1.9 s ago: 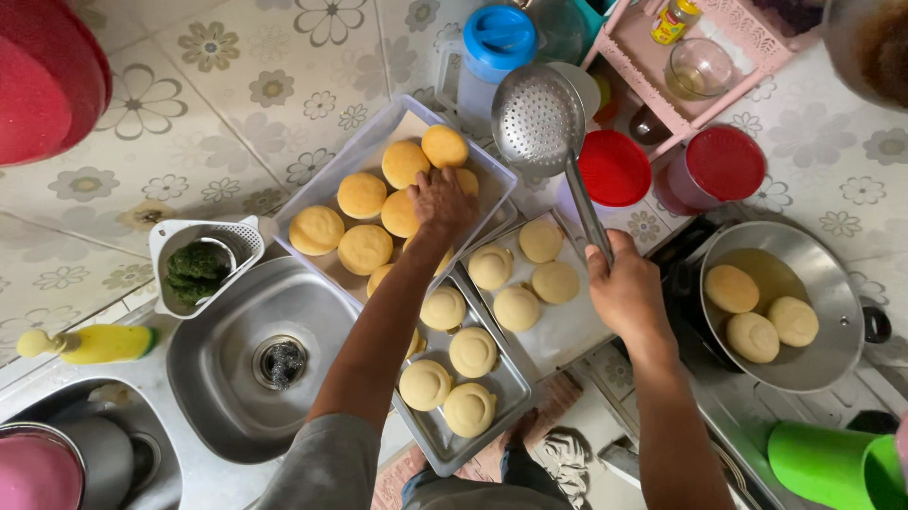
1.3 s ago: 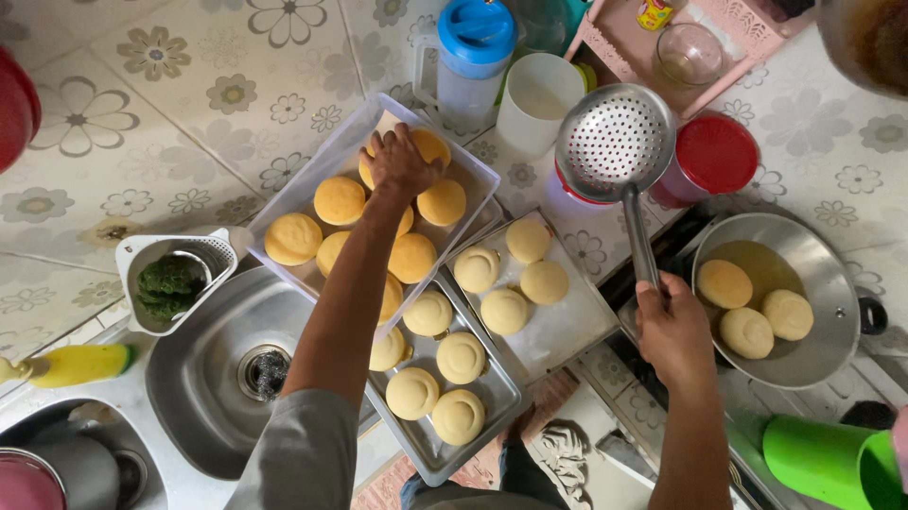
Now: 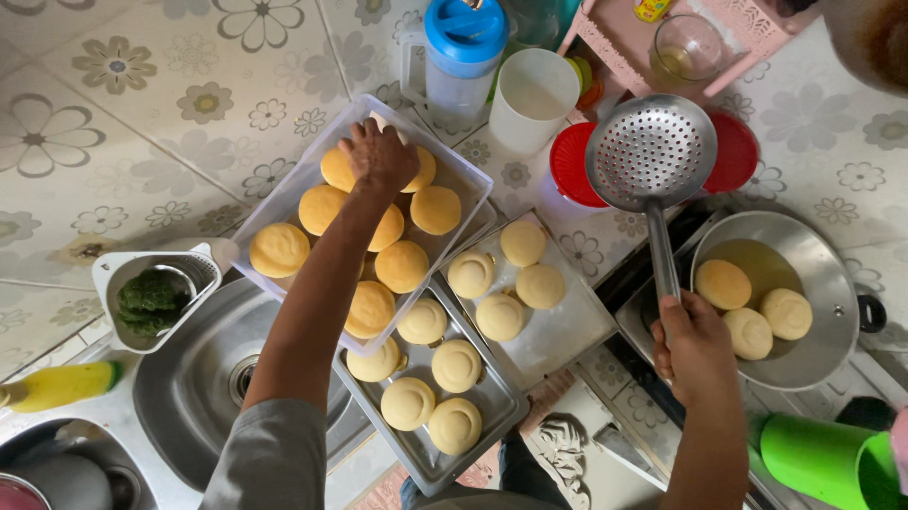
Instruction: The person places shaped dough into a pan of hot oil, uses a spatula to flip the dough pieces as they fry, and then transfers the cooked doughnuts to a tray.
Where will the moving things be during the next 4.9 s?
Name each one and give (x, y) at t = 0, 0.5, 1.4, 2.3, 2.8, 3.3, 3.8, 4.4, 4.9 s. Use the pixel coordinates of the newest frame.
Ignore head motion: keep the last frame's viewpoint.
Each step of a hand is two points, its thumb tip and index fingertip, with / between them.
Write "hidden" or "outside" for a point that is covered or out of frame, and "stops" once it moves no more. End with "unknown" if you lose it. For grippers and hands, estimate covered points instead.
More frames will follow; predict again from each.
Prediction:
metal skimmer ladle: (651, 181) (673, 173) (699, 170) (625, 183) (625, 182) (625, 179) (612, 201) stops
round red lid: (572, 166) (572, 166) (580, 94) (548, 77) stops
left hand: (414, 147)/(392, 143) (548, 182)/(539, 191) (530, 130)/(531, 134) (538, 145)/(555, 173) (543, 174)/(558, 192) (554, 240)/(559, 243) (354, 312)/(342, 300) (339, 292)/(329, 295) (323, 290)/(311, 291)
right hand: (672, 298)/(661, 297) (685, 282)/(683, 291) (704, 296)/(695, 295) (642, 280)/(625, 276) (629, 266)/(620, 268) (629, 267)/(631, 266) (642, 276)/(664, 261) (458, 202)/(480, 201) (474, 213)/(488, 208)

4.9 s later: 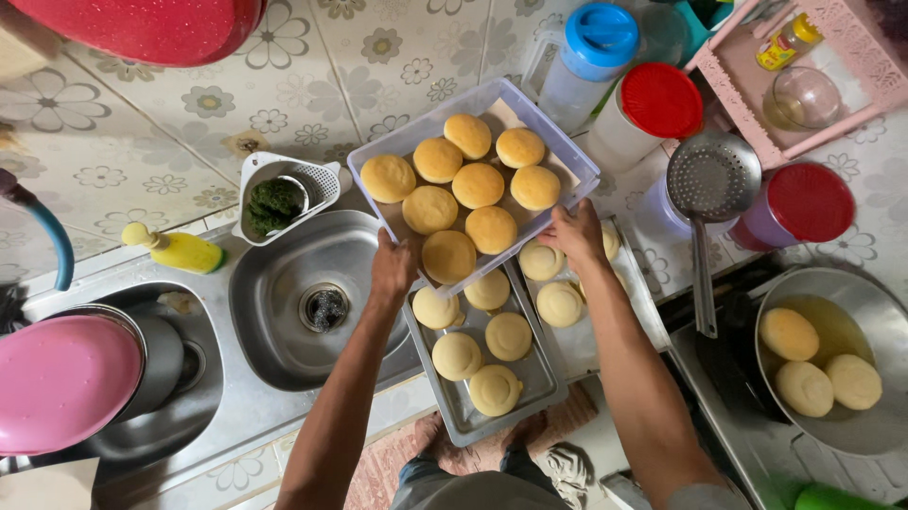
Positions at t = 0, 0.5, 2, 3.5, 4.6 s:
translucent lilac plastic tub: (472, 186) (463, 194) (421, 386) (363, 171) (418, 281)
clear plastic tub lined with brown paper: hidden hidden (508, 149) (480, 177) (446, 193)
golden fried doughnut: (467, 136) (463, 129) (449, 300) hidden hidden
golden fried doughnut: (519, 147) (527, 145) (515, 348) hidden hidden
left hand: (415, 235)/(400, 236) (397, 287)/(377, 252) (286, 475)/(295, 416) (379, 220)/(386, 217) (384, 293)/(386, 273)
right hand: (561, 205)/(572, 206) (569, 219)/(593, 206) (644, 175)/(639, 177) (587, 235)/(587, 243) outside

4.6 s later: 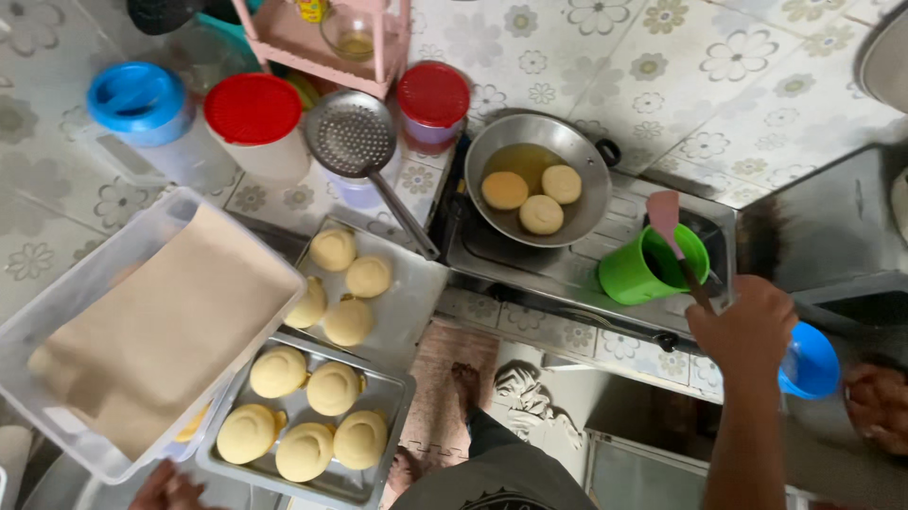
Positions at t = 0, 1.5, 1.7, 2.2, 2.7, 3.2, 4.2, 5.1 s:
pink spatula with wooden handle: (682, 262) (621, 207) (613, 193) (615, 166) (612, 223) (588, 239) (581, 240) (625, 159)
round doughnut: (562, 184) (562, 184) (561, 160) (595, 134) stops
round doughnut: (541, 215) (541, 215) (541, 215) (541, 215) (541, 215) (559, 204) (583, 197) (661, 144)
left hand: (181, 479)/(170, 458) (454, 215)/(445, 216) (452, 215)/(446, 216) (451, 217)/(446, 217) (451, 215)/(454, 234) (456, 215)/(448, 216) stops
right hand: (694, 312)/(728, 300) (638, 205)/(665, 222) (651, 189)/(667, 215) (651, 170)/(672, 184) (658, 218)/(706, 238) (629, 231)/(660, 264) (613, 240)/(642, 264) (661, 183)/(686, 194)

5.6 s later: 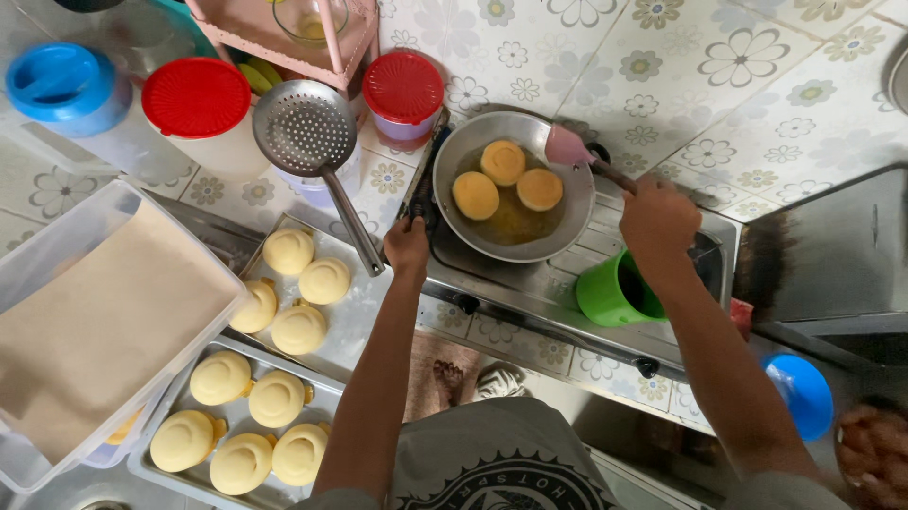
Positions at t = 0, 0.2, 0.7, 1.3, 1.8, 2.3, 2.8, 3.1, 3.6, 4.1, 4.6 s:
pink spatula with wooden handle: (599, 166) (585, 184) (559, 214) (552, 199) (554, 194) (590, 223) (582, 240) (577, 240) (577, 237) (560, 220) (545, 206)
round doughnut: (475, 195) (475, 195) (475, 195) (477, 198) (497, 214) (497, 214) (497, 214) (497, 214) (497, 214) (497, 214) (468, 199)
right hand: (626, 194)/(647, 198) (622, 218)/(641, 222) (588, 237)/(606, 244) (595, 211)/(609, 223) (600, 211)/(613, 224) (629, 241)/(650, 253) (614, 247)/(642, 273) (609, 245)/(629, 265) (612, 246)/(634, 267) (593, 234)/(609, 244) (585, 230)/(602, 234)

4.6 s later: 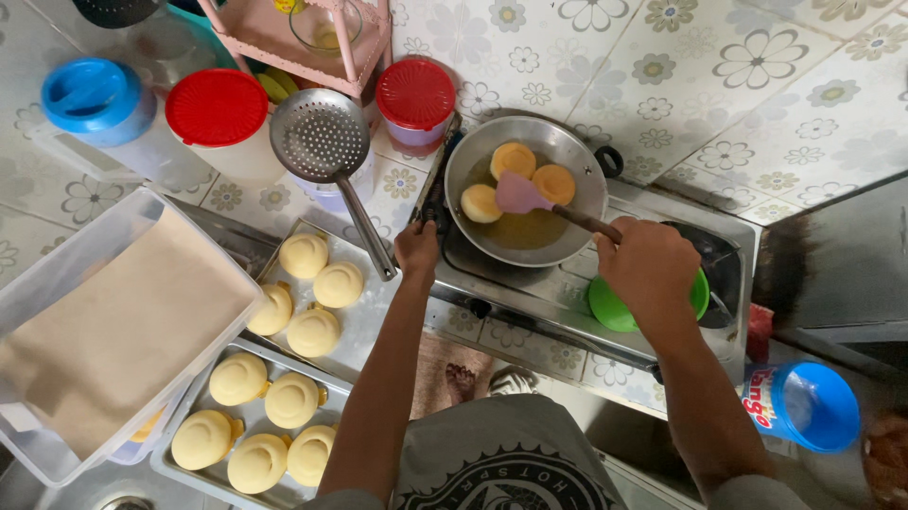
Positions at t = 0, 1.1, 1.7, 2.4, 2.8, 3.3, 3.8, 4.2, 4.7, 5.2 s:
pink spatula with wooden handle: (559, 210) (620, 203) (638, 205) (614, 227) (624, 225) (626, 223) (612, 223) (592, 210) (589, 212) (584, 211)
round doughnut: (481, 203) (517, 222) stops
left hand: (432, 223)/(426, 222) (429, 226)/(419, 217) (437, 256)/(424, 248) (460, 298)/(470, 301) (474, 340)/(481, 351) (478, 350)/(480, 364) (472, 345)/(478, 356) (473, 342)/(479, 352) (473, 340)/(478, 354) (455, 335)/(461, 350)
right hand: (599, 234)/(617, 237) (648, 242)/(659, 245) (671, 248)/(678, 246) (638, 277)/(656, 278) (646, 279)/(665, 282) (645, 275)/(665, 279) (634, 276)/(652, 279) (619, 269)/(637, 265) stops

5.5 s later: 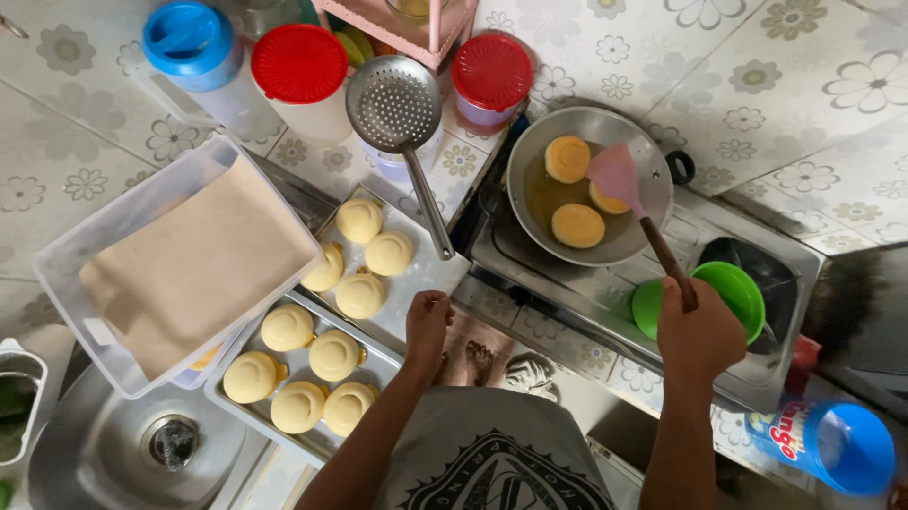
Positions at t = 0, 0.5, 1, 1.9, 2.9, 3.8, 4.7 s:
pink spatula with wooden handle: (645, 221) (667, 228) (647, 265) (645, 254) (630, 244) (649, 262) (663, 261)
left hand: (444, 299)/(446, 299) (468, 310)/(471, 304) (470, 317)/(473, 311) (474, 321)/(477, 316) (482, 319)/(484, 314) stops
right hand: (673, 280)/(680, 291) (688, 289)/(709, 289) (678, 314)/(697, 318) (665, 305)/(680, 310) (655, 291)/(673, 295) (679, 296)/(698, 293) (693, 299)/(711, 299)

